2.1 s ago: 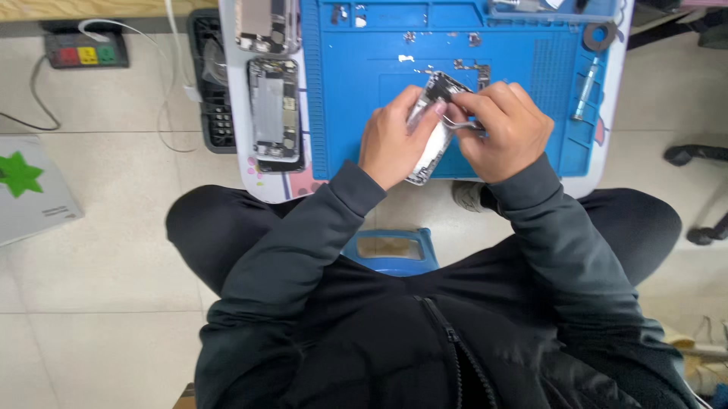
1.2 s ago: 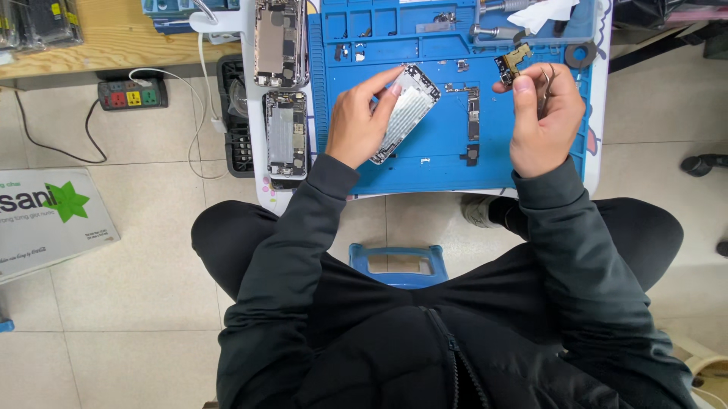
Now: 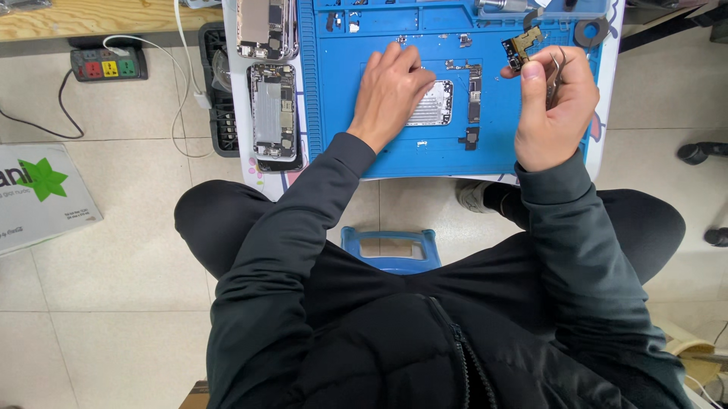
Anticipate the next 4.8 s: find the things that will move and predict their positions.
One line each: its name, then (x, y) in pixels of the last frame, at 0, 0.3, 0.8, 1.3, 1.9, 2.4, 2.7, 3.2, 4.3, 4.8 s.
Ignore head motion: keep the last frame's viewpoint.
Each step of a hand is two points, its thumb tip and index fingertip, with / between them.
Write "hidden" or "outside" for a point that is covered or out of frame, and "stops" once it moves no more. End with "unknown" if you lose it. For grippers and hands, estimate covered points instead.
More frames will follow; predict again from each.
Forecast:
black and gold charging port flex cable: (522, 47) (505, 49) (427, 85) (412, 88) (420, 93) (421, 96) (419, 95) (418, 94) (415, 93) (411, 98)
curved metal tweezers: (555, 80) (539, 88) (455, 118) (480, 86) (465, 105) (463, 107) (469, 104) (469, 106) (469, 97) (464, 99)
left hand: (431, 77)/(424, 86) (442, 75)/(442, 74) (440, 97)/(446, 74) (425, 91)/(430, 83) (431, 99)/(437, 88) (436, 102)/(441, 90) (434, 101)/(440, 91) (434, 99)/(439, 90) (430, 96)/(434, 83) (427, 99)/(428, 91)
right hand: (534, 63)/(529, 65) (518, 67)/(519, 65) (446, 91)/(442, 93) (472, 83)/(474, 75) (453, 102)/(448, 87) (448, 98)/(440, 91) (453, 93)/(447, 88) (451, 96)/(447, 88) (454, 93)/(449, 84) (451, 98)/(445, 91)

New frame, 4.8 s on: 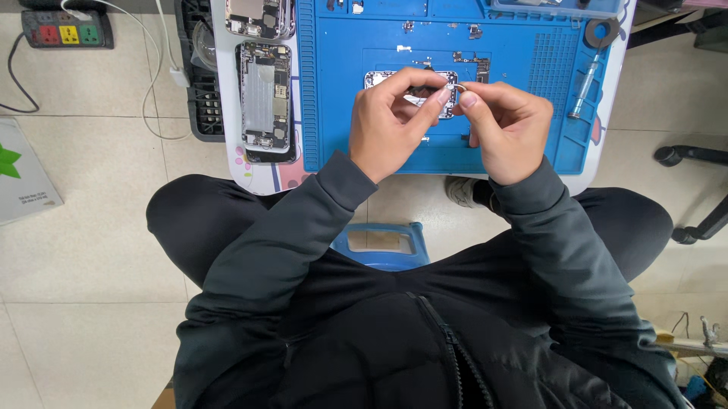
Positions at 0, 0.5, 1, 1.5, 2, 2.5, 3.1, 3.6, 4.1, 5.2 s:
curved metal tweezers: (480, 98) (476, 102) (476, 104) (482, 99) (476, 100) (494, 92) (460, 9) outside hidden (487, 114)
left hand: (443, 96)/(445, 87) (441, 96)/(440, 97) (442, 98)/(445, 98) (440, 97)/(444, 98) (443, 100)/(444, 101) (441, 94)/(432, 70) (445, 97)/(444, 86) (432, 99)/(437, 85) (417, 95)/(431, 89) (442, 104)/(456, 103)
right hand: (467, 95)/(459, 87) (462, 99)/(454, 92) (462, 100)/(449, 99) (469, 97)/(464, 85) (464, 98)/(461, 91) (482, 86)/(475, 81) outside/(435, 3) outside unknown

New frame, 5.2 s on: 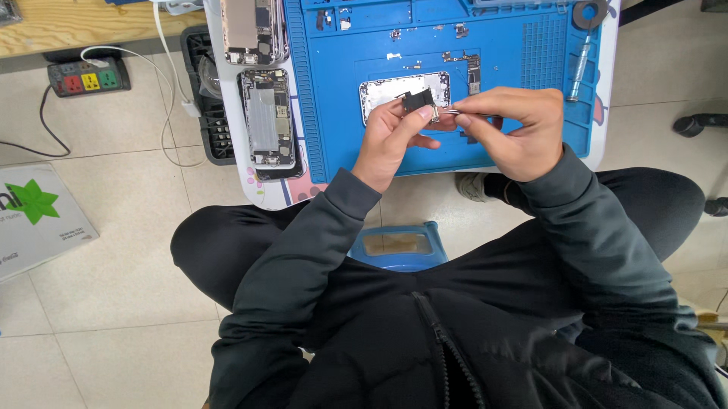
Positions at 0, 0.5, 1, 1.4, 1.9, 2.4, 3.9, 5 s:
black and gold charging port flex cable: (419, 101) (428, 106) (439, 103) (436, 98) (443, 97) (427, 87) (418, 88) (421, 89)
curved metal tweezers: (475, 115) (483, 123) (487, 126) (486, 122) (491, 125) (491, 112) (461, 112) (460, 114)
left hand: (433, 110)/(446, 107) (441, 116)/(451, 110) (449, 119)/(458, 114) (446, 110)/(454, 108) (450, 108)/(460, 115) (439, 100)/(448, 101) stops
right hand: (460, 113)/(455, 114) (466, 120)/(460, 119) (472, 121)/(466, 122) (469, 116)/(461, 113) (471, 120)/(464, 117) (477, 111)/(481, 97) (456, 110)/(457, 108) (466, 105)/(453, 109)

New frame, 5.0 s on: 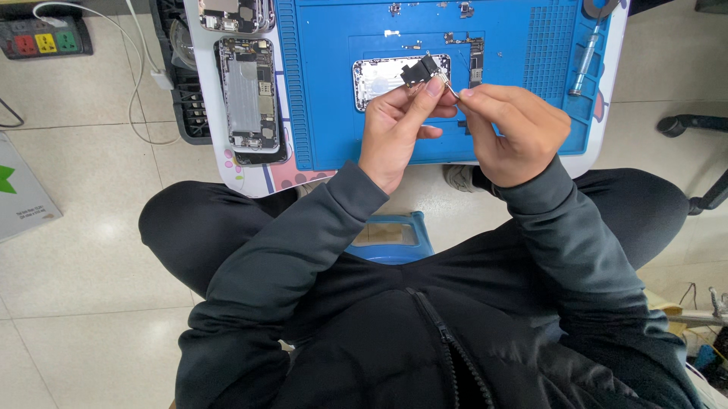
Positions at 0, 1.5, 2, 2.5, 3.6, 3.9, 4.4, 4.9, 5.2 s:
black and gold charging port flex cable: (422, 72) (424, 64) (429, 64) (421, 56) (433, 71) (433, 75) (428, 90) stops
curved metal tweezers: (464, 102) hidden hidden outside (492, 89) (492, 90) (492, 100) stops
left hand: (437, 86)/(452, 89) (431, 78)/(449, 80) (437, 78)/(455, 85) (427, 71)/(448, 75) (447, 89)/(454, 82) stops

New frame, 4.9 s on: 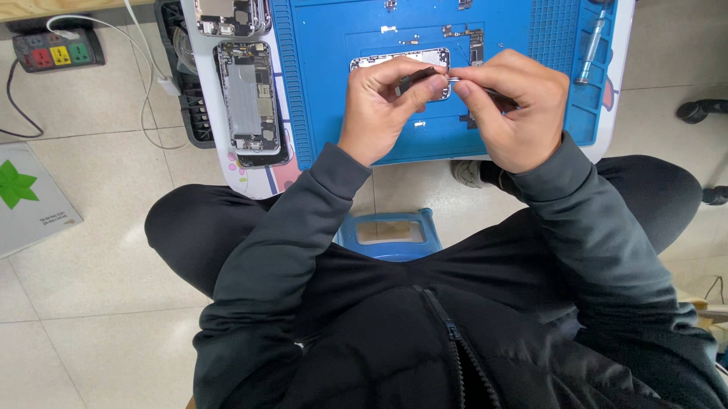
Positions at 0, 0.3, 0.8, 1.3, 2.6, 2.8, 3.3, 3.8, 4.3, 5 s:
left hand: (442, 84)/(444, 73) (441, 85)/(447, 74) (432, 84)/(449, 79) (435, 86)/(453, 80) (440, 86)/(451, 81) (440, 88)/(451, 86) (439, 85)/(447, 82) (438, 76)/(446, 74) (440, 84)/(453, 80) (442, 79)/(452, 74)
right hand: (459, 80)/(455, 71) (461, 83)/(459, 72) (479, 84)/(477, 72) (463, 99)/(457, 86) (457, 100)/(454, 97) (457, 101)/(452, 101) (456, 94)/(448, 100) (459, 84)/(442, 88) (458, 97)/(451, 100) (460, 92)/(452, 96)

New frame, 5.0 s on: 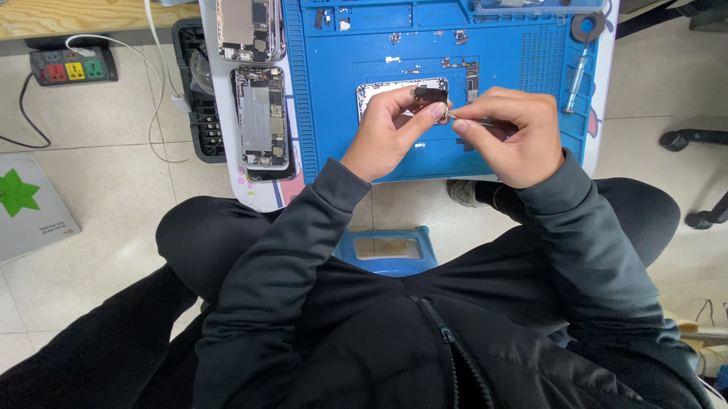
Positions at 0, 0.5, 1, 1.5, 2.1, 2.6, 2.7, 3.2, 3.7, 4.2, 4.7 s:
black and gold charging port flex cable: (430, 97) (428, 99) (437, 126) stops
left hand: (442, 105)/(452, 101) (446, 111)/(451, 102) (436, 111)/(446, 113) (439, 116)/(447, 116) (441, 119)/(450, 117) (440, 117)/(449, 116) (440, 118)/(449, 116) (441, 119)/(452, 116) (442, 120)/(454, 115) (440, 119)/(453, 116) (436, 116)/(451, 114)
right hand: (459, 117)/(451, 120) (457, 112)/(450, 113) stops

